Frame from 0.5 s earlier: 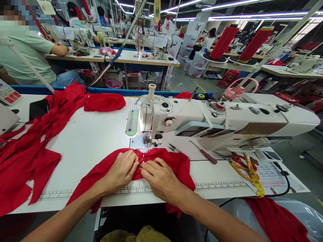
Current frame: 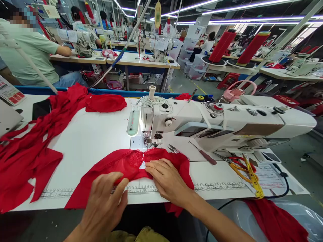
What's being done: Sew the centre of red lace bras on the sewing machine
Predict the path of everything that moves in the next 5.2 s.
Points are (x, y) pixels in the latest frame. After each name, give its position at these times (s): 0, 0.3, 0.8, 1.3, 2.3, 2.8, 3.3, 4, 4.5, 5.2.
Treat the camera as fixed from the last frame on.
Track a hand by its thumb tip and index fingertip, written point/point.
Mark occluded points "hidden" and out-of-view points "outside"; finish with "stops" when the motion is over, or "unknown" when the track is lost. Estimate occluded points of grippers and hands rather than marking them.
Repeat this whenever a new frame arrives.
red lace bra: (139, 166) (139, 167) (139, 165) (139, 165) (141, 161) (142, 159) (142, 159) (143, 159) stops
right hand: (154, 174)/(144, 170) (156, 174)/(145, 170) (165, 208)/(166, 201) (147, 174)/(139, 172) (146, 168)/(142, 164) (150, 159)/(141, 156) (144, 165)/(141, 147) (151, 159)/(146, 154) (152, 164)/(147, 156) (153, 150)/(151, 149)

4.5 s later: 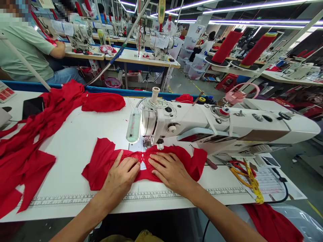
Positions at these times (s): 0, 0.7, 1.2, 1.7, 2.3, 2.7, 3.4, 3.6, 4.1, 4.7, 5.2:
left hand: (134, 166)/(141, 165) (138, 160)/(142, 154) (147, 166)/(140, 167) (146, 167)/(137, 169) (142, 166)/(144, 163) (138, 164)/(141, 161) (138, 164)/(140, 165) (138, 163)/(141, 164) (139, 165)/(142, 162) (139, 167)/(141, 167) (139, 166)/(141, 163)
right hand: (152, 169)/(147, 160) (154, 154)/(151, 152) (158, 154)/(152, 153) (156, 153)/(150, 152) (148, 165)/(144, 162) (147, 167)/(146, 159) (148, 166)/(146, 157) (148, 167)/(146, 156) (147, 168)/(146, 160) stops

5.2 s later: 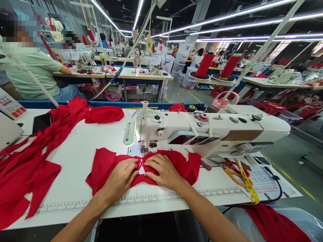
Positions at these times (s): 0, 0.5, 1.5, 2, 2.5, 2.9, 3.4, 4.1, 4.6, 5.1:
red lace bra: (141, 168) (141, 166) (141, 168) (140, 172) (140, 175) (140, 175) (141, 175) (142, 174) stops
left hand: (137, 170)/(139, 168) (136, 169)/(139, 166) (138, 173)/(140, 164) (136, 179)/(137, 165) (137, 181)/(138, 168) (136, 180)/(138, 168) (141, 180)/(144, 170) (142, 179)/(143, 170) (137, 171)/(140, 165) (135, 172)/(139, 166)
right hand: (145, 172)/(144, 166) (145, 172)/(144, 164) (146, 175)/(144, 166) (147, 181)/(143, 170) (146, 183)/(142, 171) (146, 183)/(142, 171) (146, 182)/(142, 170) (146, 177)/(143, 168) (145, 174)/(142, 164) (145, 175)/(142, 164)

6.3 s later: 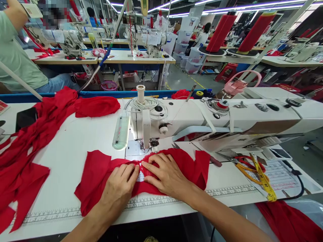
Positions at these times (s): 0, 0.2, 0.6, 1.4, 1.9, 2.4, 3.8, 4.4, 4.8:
red lace bra: (141, 173) (141, 173) (140, 174) (140, 175) (140, 175) (140, 175) (139, 165) (98, 217) (105, 214)
left hand: (125, 176)/(139, 167) (125, 175)/(139, 167) (124, 176)/(138, 167) (131, 176)/(134, 169) (131, 176)/(133, 169) (131, 175)/(133, 170) (113, 160)/(117, 161) (106, 188)/(109, 190) (113, 189)/(118, 193)
right hand: (145, 177)/(142, 164) (145, 177)/(142, 164) (145, 177)/(142, 164) (145, 177)/(142, 164) (145, 178)/(142, 165) (145, 178)/(142, 165) (145, 183)/(140, 174) (116, 187)/(103, 177) (118, 190)/(110, 184)

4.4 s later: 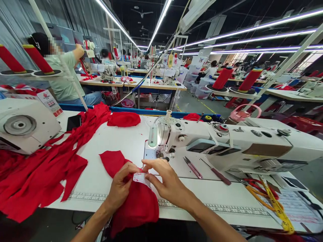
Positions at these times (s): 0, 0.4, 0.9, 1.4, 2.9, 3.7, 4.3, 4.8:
awl with maroon handle: (218, 173) (218, 173) (218, 173) (213, 168) (161, 189) (165, 186) (171, 192) (167, 189)
left hand: (140, 173)/(140, 177) (142, 178)/(144, 182) (144, 175)/(144, 178) (150, 170)/(147, 176) (151, 174)/(151, 177) (151, 173)/(149, 178) (140, 167)/(138, 173) (136, 171)/(134, 176)
right hand: (147, 173)/(141, 163) (146, 178)/(142, 172) (153, 175)/(148, 170) (216, 171)/(211, 168) (160, 193)/(154, 185) (164, 192)/(158, 183) (159, 185)/(159, 195) (154, 183)/(148, 181)

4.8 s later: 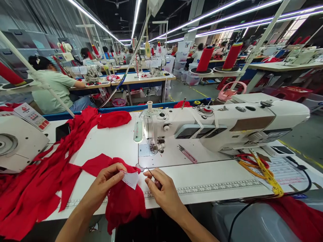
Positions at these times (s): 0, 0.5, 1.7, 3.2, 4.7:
red lace bra: (123, 190) (117, 194) (132, 185) (127, 186) (149, 175)
awl with maroon handle: (156, 182) (149, 175) (160, 185) (144, 221) (188, 157)
left hand: (126, 170)/(126, 175) (114, 171)/(119, 175) (133, 188)/(135, 189) (122, 155)/(119, 160) (124, 192)/(134, 187)
right hand: (147, 178)/(142, 176) (140, 180)/(140, 180) (148, 186)/(146, 188) (122, 221)/(124, 209) (170, 181)/(165, 172)

